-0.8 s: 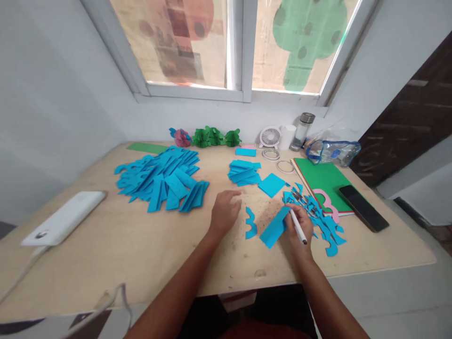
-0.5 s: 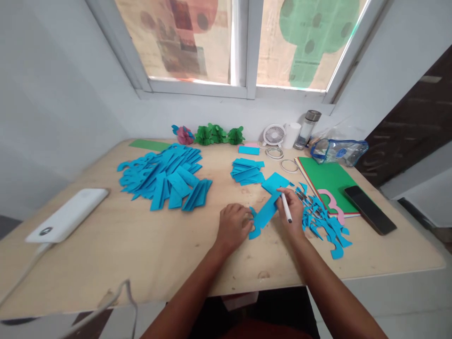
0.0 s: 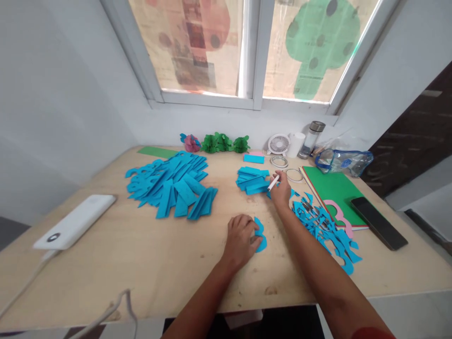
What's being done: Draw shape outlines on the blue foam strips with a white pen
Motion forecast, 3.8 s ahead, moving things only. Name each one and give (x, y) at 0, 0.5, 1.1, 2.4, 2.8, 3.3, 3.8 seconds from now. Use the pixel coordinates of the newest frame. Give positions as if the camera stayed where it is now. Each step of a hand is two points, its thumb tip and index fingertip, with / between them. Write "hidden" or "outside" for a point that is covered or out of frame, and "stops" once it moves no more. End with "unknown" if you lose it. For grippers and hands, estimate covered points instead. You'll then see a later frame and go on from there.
small snips with black blades: (319, 216) (319, 216) (319, 216) (319, 215) (338, 209) (267, 262) (289, 271)
left hand: (258, 239)/(258, 234) (256, 238)/(256, 236) (254, 230)/(256, 232) (252, 229)/(256, 228) (251, 228)/(255, 226) (270, 245)/(274, 248) (211, 227)/(213, 219)
right hand: (271, 178)/(272, 171) (280, 181)/(272, 172) (345, 230)/(342, 226) (311, 210)/(315, 214) (325, 195)/(331, 205) (273, 227)/(279, 235) (282, 231)/(273, 232)

